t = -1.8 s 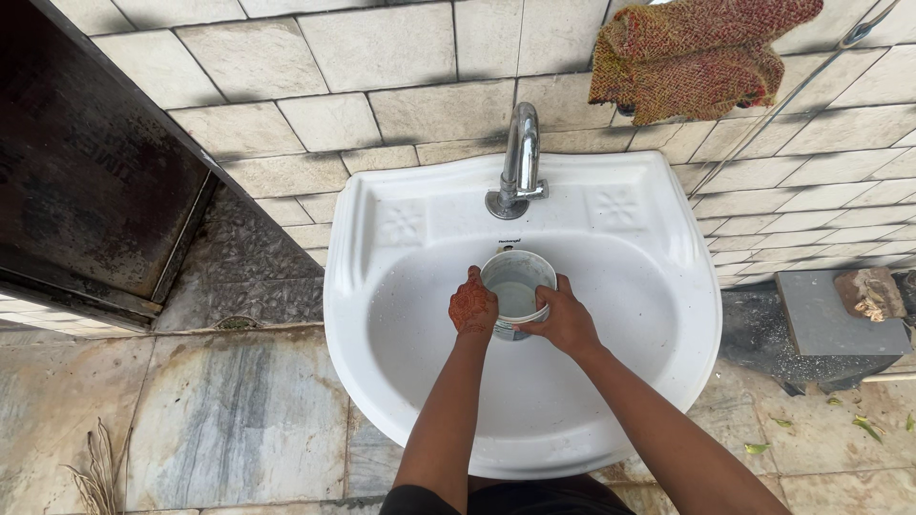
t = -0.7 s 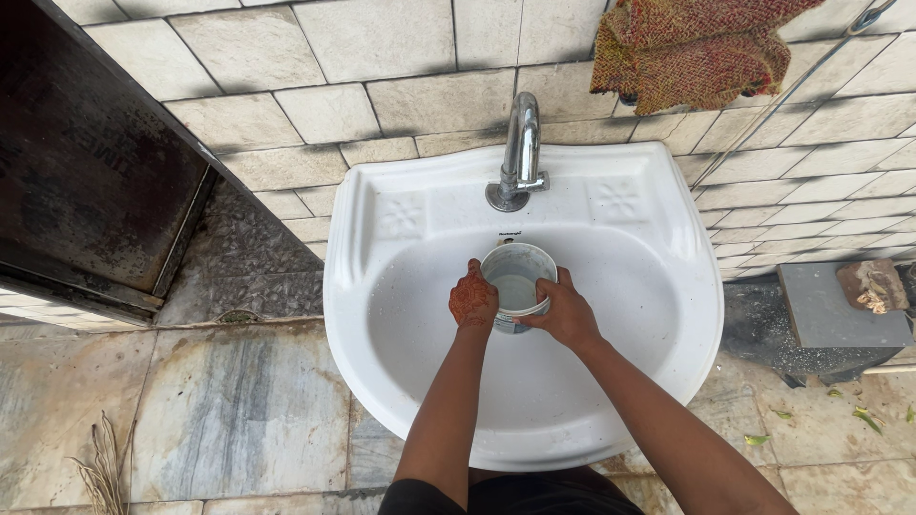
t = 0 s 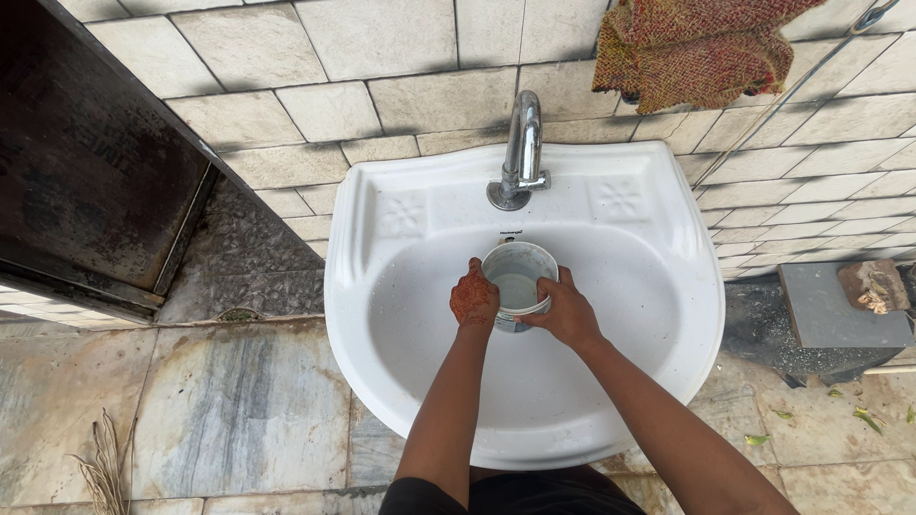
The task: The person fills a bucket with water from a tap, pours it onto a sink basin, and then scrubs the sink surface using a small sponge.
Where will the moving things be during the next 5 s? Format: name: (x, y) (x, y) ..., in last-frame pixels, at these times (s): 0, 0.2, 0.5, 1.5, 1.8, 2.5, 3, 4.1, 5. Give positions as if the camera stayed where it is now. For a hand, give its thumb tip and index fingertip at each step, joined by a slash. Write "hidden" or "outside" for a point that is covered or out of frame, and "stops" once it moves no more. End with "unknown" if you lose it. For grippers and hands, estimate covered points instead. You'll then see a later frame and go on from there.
right hand: (518, 324)/(544, 304) (519, 324)/(544, 305) (518, 324)/(544, 305) (518, 324)/(544, 304) (536, 258)/(566, 210) (549, 216)/(542, 200) (530, 274)/(524, 258) (520, 331)/(542, 313) (522, 329)/(544, 312)

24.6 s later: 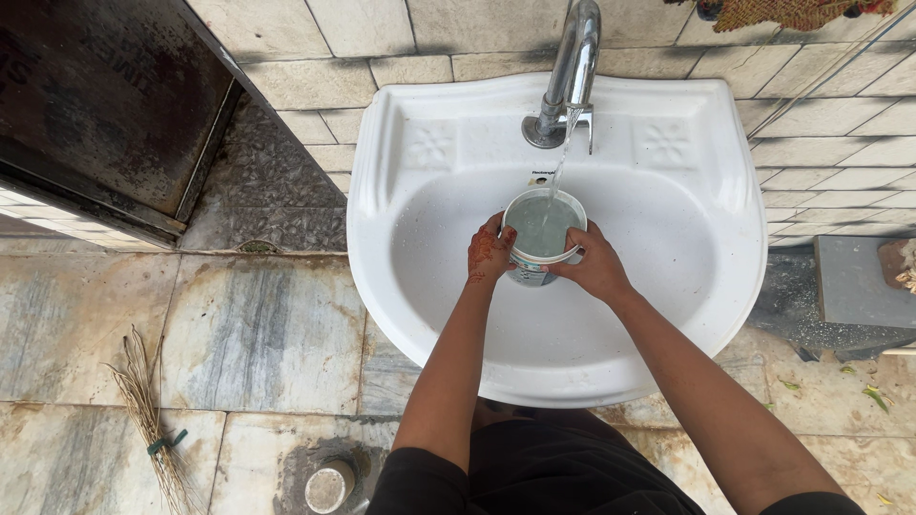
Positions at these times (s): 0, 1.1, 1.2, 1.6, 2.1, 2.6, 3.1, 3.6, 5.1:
small white plastic bucket: (544, 235) (542, 234) (543, 234) (543, 235) (542, 233) (541, 233) (540, 237) (533, 248) (463, 233)
left hand: (511, 230)/(507, 213) (509, 231)/(507, 214) (510, 230)/(507, 214) (512, 230)/(506, 213) (511, 232)/(505, 215) (509, 235)/(505, 217) (507, 239)/(506, 221) (500, 238)/(496, 242) (443, 199)/(444, 159)
right hand: (543, 271)/(561, 255) (544, 272)/(563, 256) (543, 272)/(562, 256) (563, 230)/(575, 206) (600, 140)/(575, 174) (606, 114)/(581, 149) (558, 225)/(557, 193) (535, 274)/(560, 264) (463, 254)/(499, 228)

